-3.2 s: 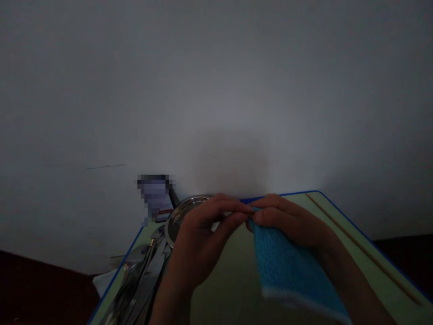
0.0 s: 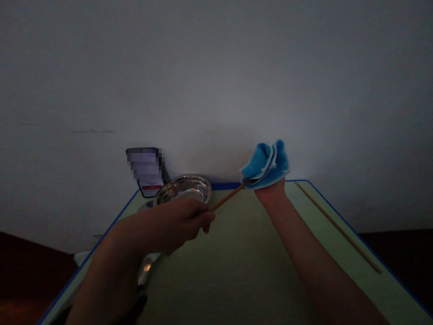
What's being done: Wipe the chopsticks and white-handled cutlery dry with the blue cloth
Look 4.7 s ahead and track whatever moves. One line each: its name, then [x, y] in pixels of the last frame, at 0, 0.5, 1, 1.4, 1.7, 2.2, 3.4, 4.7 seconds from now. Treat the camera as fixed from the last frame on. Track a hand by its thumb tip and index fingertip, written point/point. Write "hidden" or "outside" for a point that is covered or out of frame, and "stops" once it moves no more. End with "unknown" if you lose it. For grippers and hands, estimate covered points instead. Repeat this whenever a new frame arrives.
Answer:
blue cloth: hidden [244, 161] [261, 230] [256, 239] [267, 237] [275, 237] [277, 237] [264, 231]
wooden chopstick: [227, 198] [216, 184] [221, 205] [169, 210] [169, 208] [175, 210] [182, 205] [172, 206]
left hand: [214, 217]/[208, 233] [199, 194]/[192, 208] [190, 210]/[181, 220] [212, 213]/[214, 213] [210, 210]/[208, 214] [217, 208]/[217, 210] [209, 213]/[203, 212] [210, 211]/[206, 212]

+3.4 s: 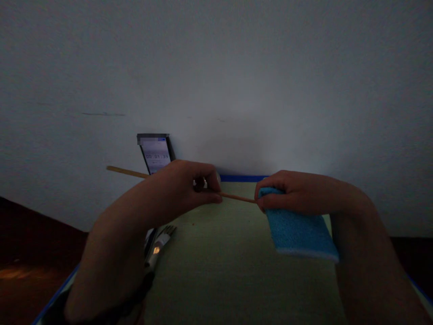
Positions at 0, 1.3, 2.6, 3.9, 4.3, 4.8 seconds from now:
blue cloth: [299, 228] [282, 221] [288, 216] [295, 224] [287, 221] [289, 232]
wooden chopstick: [193, 187] [183, 187] [231, 193] hidden [227, 192] [210, 190]
left hand: [221, 198]/[215, 197] [223, 196]/[218, 197] [203, 198]/[209, 198] unknown
right hand: [260, 204]/[258, 212] [250, 195]/[253, 198] [272, 199]/[271, 200] [265, 196]/[266, 205] [260, 197]/[260, 203] [247, 195]/[255, 206]

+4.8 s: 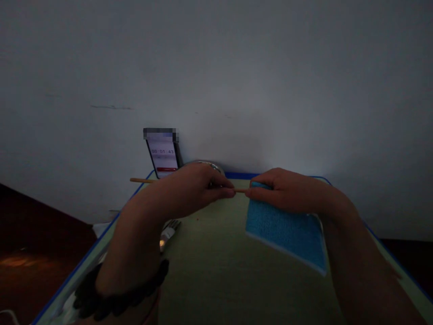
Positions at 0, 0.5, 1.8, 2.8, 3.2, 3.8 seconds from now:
blue cloth: [286, 229] [293, 226] [289, 228] [282, 229] [288, 223] [287, 240]
wooden chopstick: [213, 189] [197, 186] [199, 180] [193, 183] [238, 185] [249, 209]
left hand: [234, 193]/[236, 198] [221, 192]/[223, 194] [220, 187]/[221, 188] [227, 191]/[229, 190] [225, 186]/[225, 189] [243, 206]/[239, 211]
right hand: [248, 194]/[255, 204] [258, 192]/[261, 203] [255, 196]/[256, 207] [246, 188]/[248, 200] [249, 184]/[254, 199] [262, 214]/[250, 212]

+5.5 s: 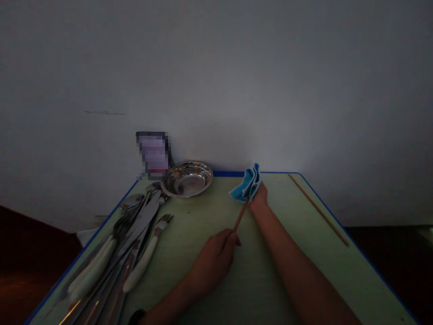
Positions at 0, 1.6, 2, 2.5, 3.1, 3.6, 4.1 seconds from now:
blue cloth: [246, 184] hidden [233, 199] [233, 185] [230, 190] [235, 183] [231, 192]
wooden chopstick: [240, 217] [233, 219] [232, 224] stops
left hand: [236, 232]/[240, 245] [233, 233]/[234, 247] stops

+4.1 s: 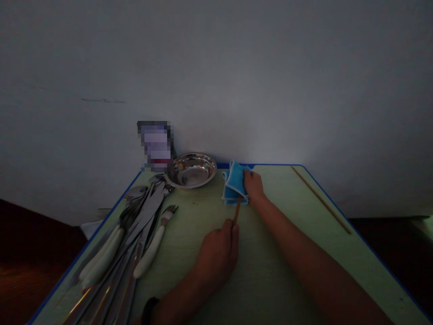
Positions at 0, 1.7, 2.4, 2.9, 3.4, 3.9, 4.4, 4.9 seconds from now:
blue cloth: [236, 182] [251, 175] [249, 221] [249, 221] [249, 221] [249, 221] [249, 221] [262, 216]
wooden chopstick: [237, 212] [223, 185] [235, 169] [292, 174] [322, 195] [324, 191] [318, 195] [318, 195]
wooden chopstick: [321, 200] [321, 200] [321, 200] [321, 200] [321, 200] [321, 200] [333, 189] [289, 212]
left hand: [237, 227]/[238, 235] [223, 211]/[226, 222] [218, 214]/[216, 230] [242, 227]/[242, 221] [248, 225]/[254, 213] [256, 219]/[262, 209] [253, 219]/[259, 208] [241, 205]/[243, 195]
right hand: [247, 170]/[241, 179] [260, 166]/[252, 168] [247, 202]/[248, 182] [270, 182]/[261, 183] [308, 191]/[306, 184] [316, 187]/[315, 188] [321, 187]/[313, 187] [271, 197]/[266, 198]

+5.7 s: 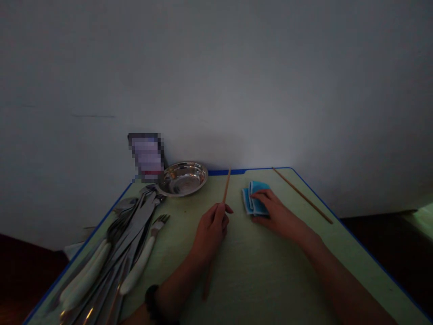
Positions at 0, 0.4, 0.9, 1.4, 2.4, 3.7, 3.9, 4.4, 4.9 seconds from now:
blue cloth: [256, 199] [266, 194] [247, 205] [245, 207] [246, 207] [248, 208] [248, 208] [245, 206] [260, 188]
wooden chopstick: [219, 230] [237, 237] [240, 230] [256, 226] [257, 234] [259, 234] [260, 234] [257, 234] [284, 203]
left hand: [227, 204]/[232, 215] [240, 219]/[247, 227] [242, 219]/[244, 233] [256, 229]/[258, 242] [257, 228]/[260, 240] [259, 229]/[261, 244] [258, 226]/[262, 238] [256, 223]/[256, 241] [247, 206]/[245, 222]
right hand: [256, 217]/[252, 198] [275, 187]/[275, 190] [268, 188]/[260, 194] [260, 193]/[255, 201] [267, 187]/[265, 193] unknown

